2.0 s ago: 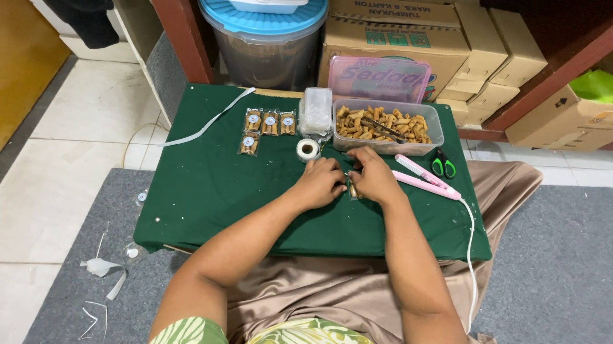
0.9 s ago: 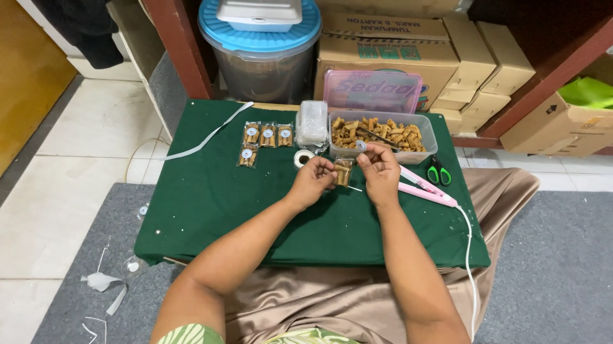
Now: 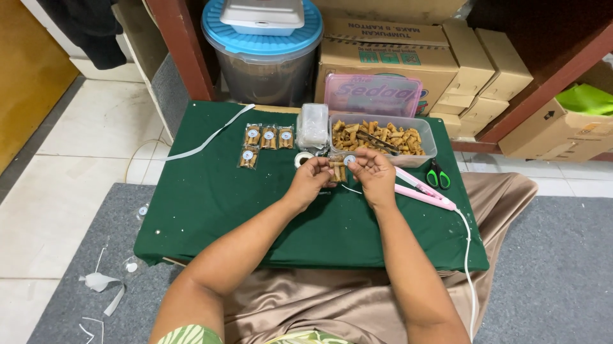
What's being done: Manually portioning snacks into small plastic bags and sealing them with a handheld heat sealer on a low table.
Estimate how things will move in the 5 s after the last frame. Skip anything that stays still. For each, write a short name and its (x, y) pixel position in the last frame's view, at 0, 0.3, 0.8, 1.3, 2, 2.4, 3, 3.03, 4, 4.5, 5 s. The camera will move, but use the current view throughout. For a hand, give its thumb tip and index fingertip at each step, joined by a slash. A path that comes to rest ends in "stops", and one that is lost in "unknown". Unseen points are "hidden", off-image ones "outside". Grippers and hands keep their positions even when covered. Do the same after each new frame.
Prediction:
round white label sticker: (350, 160) (349, 161) (345, 166) (336, 169) (338, 169) (337, 169) stops
left hand: (332, 171)/(331, 162) (331, 172)/(332, 162) (331, 171)/(331, 162) (332, 171)/(331, 161) (332, 172)/(332, 161) (332, 173)/(333, 163) (333, 174)/(335, 163) (333, 174)/(335, 163) (337, 174)/(335, 165) (340, 182)/(335, 165) (338, 175)/(336, 167)
right hand: (350, 163)/(358, 150) (352, 163)/(358, 160) (349, 166)/(354, 162) (339, 171)/(351, 157) (339, 170)/(352, 156) (339, 170)/(352, 157) (341, 171)/(353, 157) (340, 170)/(353, 157) (341, 171)/(350, 163) (341, 165)/(346, 159) (345, 165)/(344, 164)

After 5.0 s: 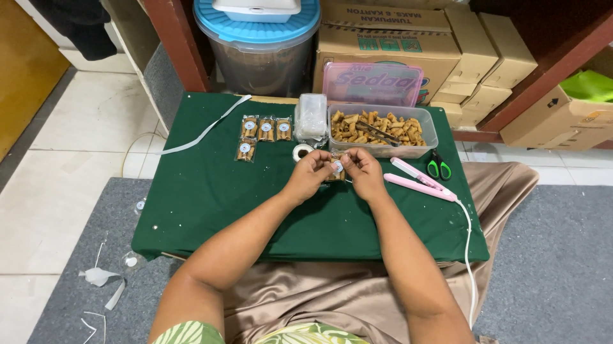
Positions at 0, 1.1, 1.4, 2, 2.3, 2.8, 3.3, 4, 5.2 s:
left hand: (336, 168)/(334, 159) (329, 155)/(330, 156) (328, 156)/(329, 155) (336, 171)/(333, 157) (336, 167)/(333, 156) (339, 165)/(335, 158) (337, 163)/(333, 159) (336, 164)/(333, 160) (335, 174)/(333, 158)
right hand: (343, 157)/(342, 156) (333, 165)/(338, 160) (336, 166)/(339, 160) (334, 164)/(341, 159) (342, 156)/(340, 156) (343, 159)/(344, 145) (342, 160)/(343, 147) (346, 156)/(341, 149) (339, 163)/(341, 146)

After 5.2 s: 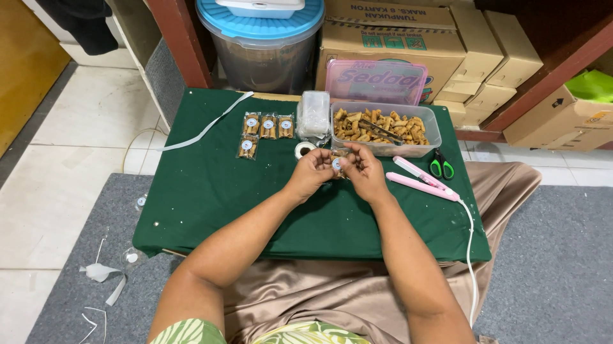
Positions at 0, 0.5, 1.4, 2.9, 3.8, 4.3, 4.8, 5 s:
small clear snack packet: (338, 164) (337, 161) (337, 160) (312, 165) (256, 151) stops
round white label sticker: (337, 164) (337, 162) (336, 164) (311, 163) (255, 149) stops
left hand: (338, 172)/(336, 156) (338, 172)/(335, 155) (339, 173)/(338, 156) (253, 142)/(253, 135) (242, 153)/(243, 142) (249, 153)/(245, 141) (252, 154)/(247, 143) (258, 162)/(246, 141)
right hand: (342, 161)/(344, 144) (337, 164)/(344, 145) (337, 165)/(344, 145) (317, 164)/(328, 149) (257, 151)/(262, 148) (256, 150)/(261, 147) (289, 169)/(284, 149) (290, 170)/(285, 154)

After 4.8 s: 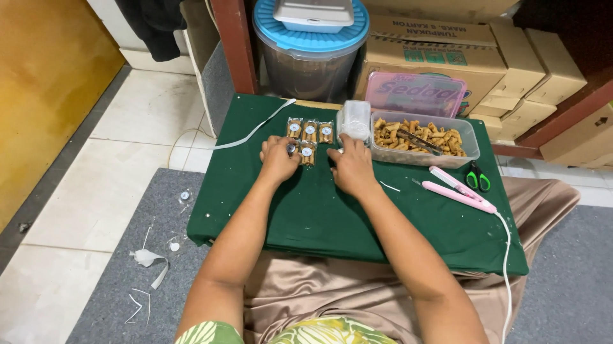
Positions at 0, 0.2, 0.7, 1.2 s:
white roll of stickers: (341, 153) (342, 154) (354, 156) (360, 154)
left hand: (299, 156)/(294, 145) (305, 163)/(294, 143) (312, 167)/(302, 145) (312, 167)/(309, 151)
right hand: (334, 171)/(330, 152) (335, 172)/(332, 156) (346, 169)/(344, 159) (353, 169)/(351, 158)

